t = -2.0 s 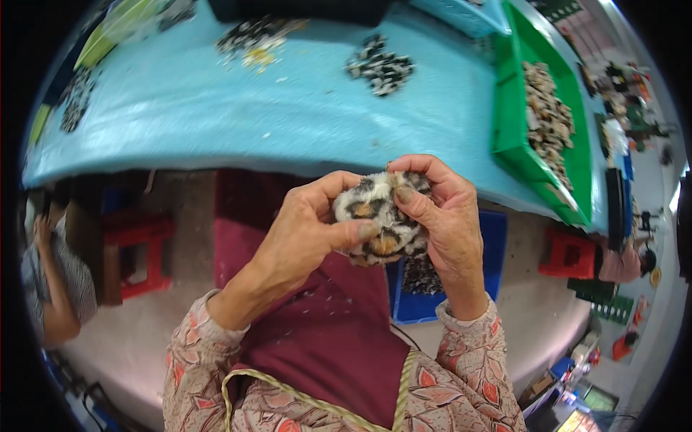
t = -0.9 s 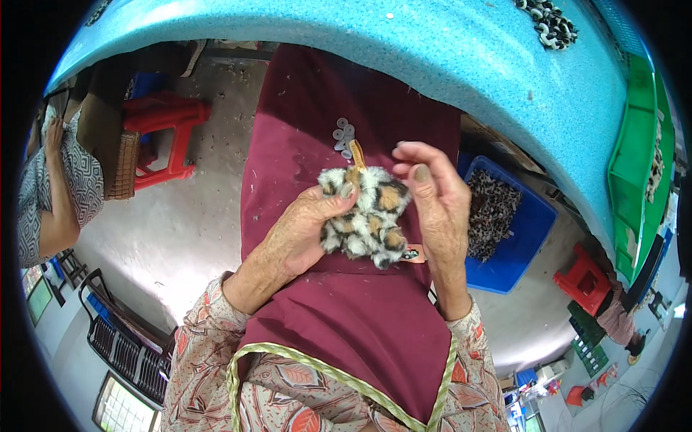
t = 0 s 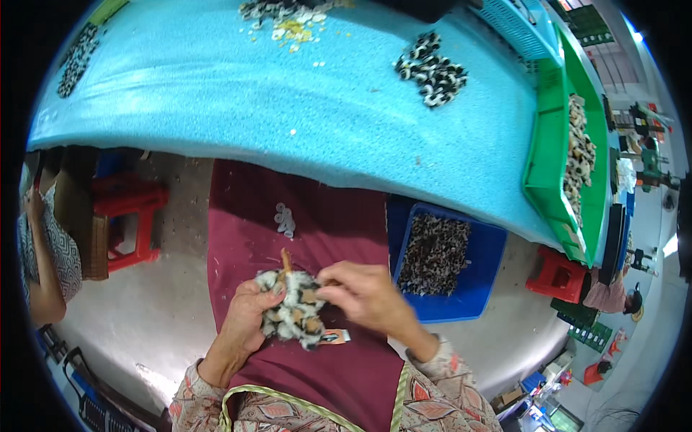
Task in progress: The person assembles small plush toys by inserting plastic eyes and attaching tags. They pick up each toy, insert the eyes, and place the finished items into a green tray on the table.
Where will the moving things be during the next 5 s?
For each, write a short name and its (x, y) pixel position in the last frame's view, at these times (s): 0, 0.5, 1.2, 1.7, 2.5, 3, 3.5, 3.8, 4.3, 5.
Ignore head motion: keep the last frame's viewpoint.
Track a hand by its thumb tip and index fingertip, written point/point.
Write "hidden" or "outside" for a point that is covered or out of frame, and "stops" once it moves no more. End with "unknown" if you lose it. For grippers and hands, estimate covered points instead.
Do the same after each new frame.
spotted plush toy: (293, 308) (287, 304) (291, 299) (297, 306) (302, 311) (314, 319) (320, 330) (313, 331) (271, 337) (280, 345)
plastic toy eye: hidden (423, 98) (383, 246) (315, 297) (315, 303) hidden hidden hidden hidden hidden
left hand: (283, 286)/(294, 283) (275, 283)/(285, 284) (281, 281)/(293, 279) (291, 283)/(301, 287) (298, 291)/(306, 291) (321, 324)/(314, 307) (319, 330)/(319, 313) (306, 325)/(307, 309) (267, 348)/(258, 332) (280, 357)/(277, 350)
right hand: (322, 286)/(324, 279) (428, 112)/(430, 91) (400, 247)/(382, 230) (318, 304)/(310, 288) (321, 305)/(312, 295) (329, 313)/(329, 306) (334, 318)/(331, 313) (323, 317)/(314, 301) (301, 372)/(302, 370) (285, 232)/(285, 225)

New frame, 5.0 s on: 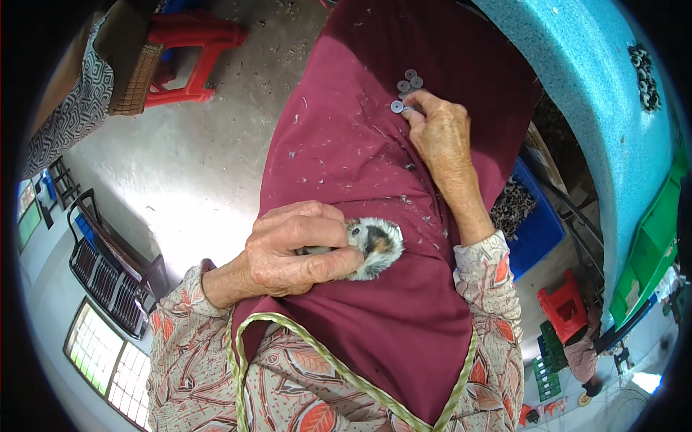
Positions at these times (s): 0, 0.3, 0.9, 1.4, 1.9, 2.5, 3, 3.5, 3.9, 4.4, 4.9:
spotted plush toy: (362, 248) (364, 244) (363, 242) (355, 235) (358, 231) (364, 239) (362, 223) (360, 217) (362, 214) (360, 212) (362, 197)
plastic toy eye: hidden hidden hidden hidden hidden hidden hidden (351, 205) (359, 206) (359, 202) (354, 185)
white plastic washer: (408, 110) (360, 181) (356, 211) hidden hidden hidden hidden hidden hidden hidden hidden
left hand: (350, 263)/(359, 256) (349, 260)/(360, 250) (344, 238)/(361, 227) (351, 225)/(360, 199) (351, 224)/(366, 197) (351, 230)/(368, 207) (355, 215)/(364, 193) (365, 238)/(376, 198) (378, 232)/(383, 194) (380, 225)/(383, 190) (369, 200)/(378, 174)
right hand: (407, 109)/(410, 102) (364, 182)/(363, 174) (367, 214)/(357, 202) (368, 209)/(358, 200) (373, 245)/(376, 220) (367, 238)/(374, 231) (385, 215)/(377, 204) (391, 179)/(395, 161) (394, 161)/(392, 149) (392, 180)/(390, 199) (552, 177)/(555, 169)

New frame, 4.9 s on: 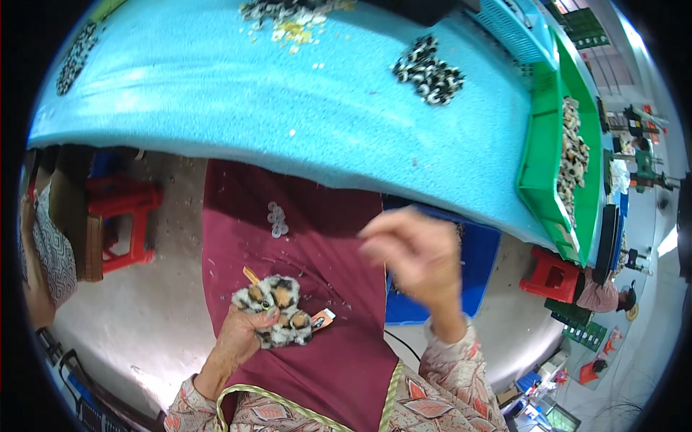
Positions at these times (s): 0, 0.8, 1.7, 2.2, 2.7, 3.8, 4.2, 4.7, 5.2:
spotted plush toy: (275, 311) (276, 306) (274, 307) (275, 302) (277, 302) (283, 312) (283, 322) (271, 359) (283, 351)
plastic toy eye: hidden (448, 107) (483, 128) (339, 269) (297, 299) hidden hidden hidden hidden
left hand: (278, 311)/(281, 290) (280, 307)/(280, 287) (275, 307)/(278, 287) (277, 301)/(278, 283) (283, 302)/(280, 282) (288, 308)/(292, 291) (288, 317)/(277, 302) (288, 364)/(271, 351) (290, 354)/(283, 331)
right hand: (369, 240)/(372, 231) (447, 113)/(452, 106) (492, 128)/(483, 113) (343, 271)/(338, 258) (302, 301)/(297, 291) (296, 289)/(288, 278) (294, 307)/(295, 299) (291, 360)/(299, 355) (305, 275)/(302, 271)

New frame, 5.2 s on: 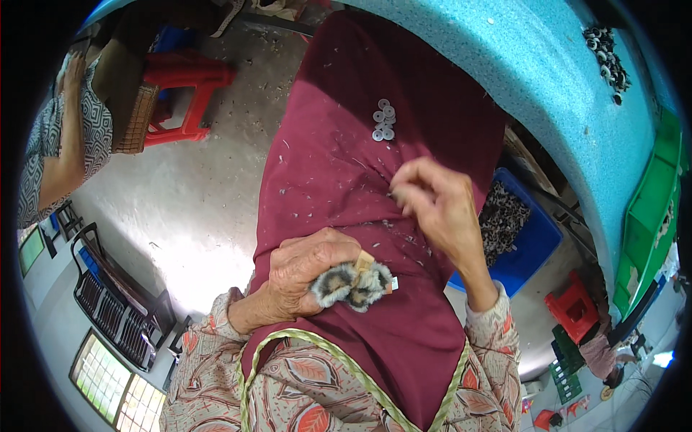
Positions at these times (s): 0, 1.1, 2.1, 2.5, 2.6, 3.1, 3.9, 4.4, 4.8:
spotted plush toy: (351, 284) (334, 293) (346, 267) (349, 249) (344, 246) (339, 234) (368, 252) (366, 254) (367, 263)
plastic toy eye: hidden hidden hidden hidden hidden hidden (362, 245) (357, 250) (355, 265)
left hand: (361, 291)/(358, 257) (343, 288)/(341, 265) (351, 258)/(350, 223) (352, 241)/(346, 221) (350, 241)/(345, 224) (344, 223)/(350, 207) (356, 233)/(367, 226) (357, 233)/(371, 227) (355, 261)/(362, 240)
right hand: (399, 195)/(398, 189) (351, 252)/(342, 237) (363, 244)/(356, 240) (351, 265)/(372, 242) (347, 259)/(372, 240) (365, 228)/(373, 222) (390, 221)/(384, 212) (375, 224)/(376, 221) (375, 238)/(380, 229)

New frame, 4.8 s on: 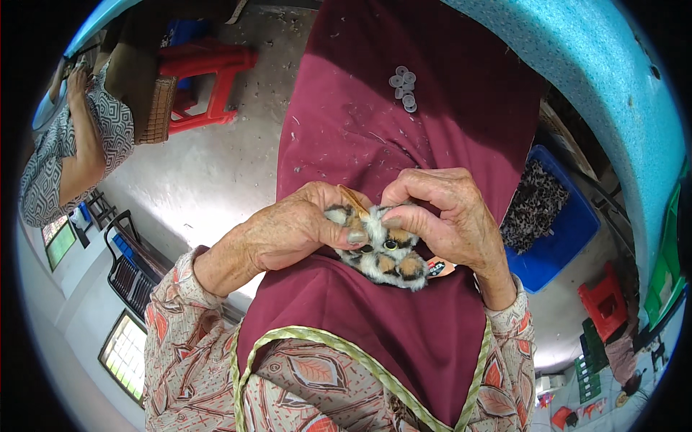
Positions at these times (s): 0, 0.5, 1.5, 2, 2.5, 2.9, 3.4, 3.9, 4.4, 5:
spotted plush toy: (381, 246) (375, 250) (372, 281) (372, 235) (382, 224) (385, 235) (395, 232) (395, 231) (404, 239) (411, 237)
plastic toy eye: (367, 248) (364, 259) (359, 283) (379, 228) (401, 217) (405, 227) (417, 223) (416, 228) (431, 238) (436, 235)
plastic toy eye: (390, 244) (383, 250) (383, 266) (402, 223) (420, 224) (421, 245) (432, 238) (432, 238) (441, 248) (444, 244)
left hand: (365, 245)/(378, 221) (359, 257)/(369, 229) (317, 295)/(361, 261) (325, 289)/(375, 200) (365, 205)/(385, 184) (374, 220)/(396, 212) (373, 203)/(407, 197) (377, 212)/(404, 193) (385, 206)/(420, 197) (407, 219)/(417, 218)
right hand: (389, 220)/(395, 209) (379, 231)/(388, 220) (371, 246)/(378, 235) (398, 191)/(403, 187) (396, 186)/(393, 169) (398, 187)/(402, 175) (413, 183)/(419, 169) (415, 193)/(415, 170) (421, 201)/(429, 169) (427, 197)/(434, 166)

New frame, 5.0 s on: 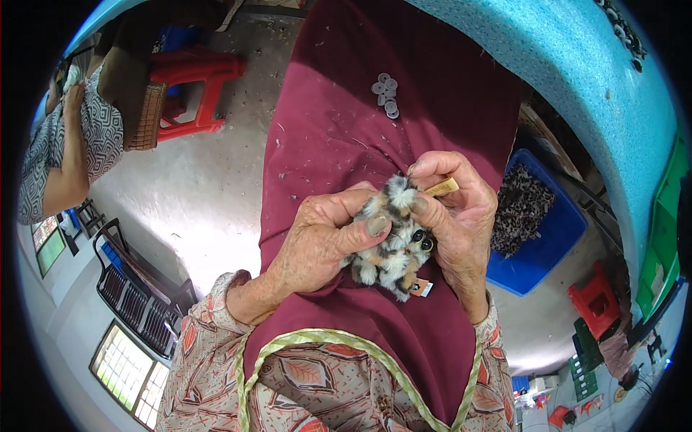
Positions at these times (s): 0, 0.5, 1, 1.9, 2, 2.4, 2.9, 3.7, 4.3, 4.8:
spotted plush toy: (393, 238) (379, 222) (370, 206) (370, 195) (368, 193) (367, 196) (373, 215) (352, 279) (363, 277) (359, 273)
plastic toy eye: (417, 235) (393, 215) (383, 198) hidden hidden hidden hidden hidden hidden hidden
plastic toy eye: (426, 244) (406, 224) (398, 205) hidden hidden hidden hidden hidden hidden hidden
plastic toy eye: (637, 66) (637, 66) (637, 66) (388, 200) (385, 202) (380, 201) hidden hidden hidden hidden
left hand: (388, 220)/(398, 219) (361, 204)/(380, 185) (355, 192)/(370, 177) (358, 174)/(377, 164) (359, 177)/(376, 167) (362, 186)/(373, 177) (379, 235)/(371, 203) (338, 275)/(339, 270) (353, 262)/(358, 265) (340, 256)/(350, 256)
right hand: (407, 198)/(414, 168) (426, 202)/(429, 176) (637, 87)/(640, 69) (394, 208)/(392, 188) (390, 210)/(388, 190) (389, 208)/(386, 191) (392, 215)/(386, 207) (381, 286)/(375, 280) (409, 150)/(409, 146) (402, 102)/(403, 93)

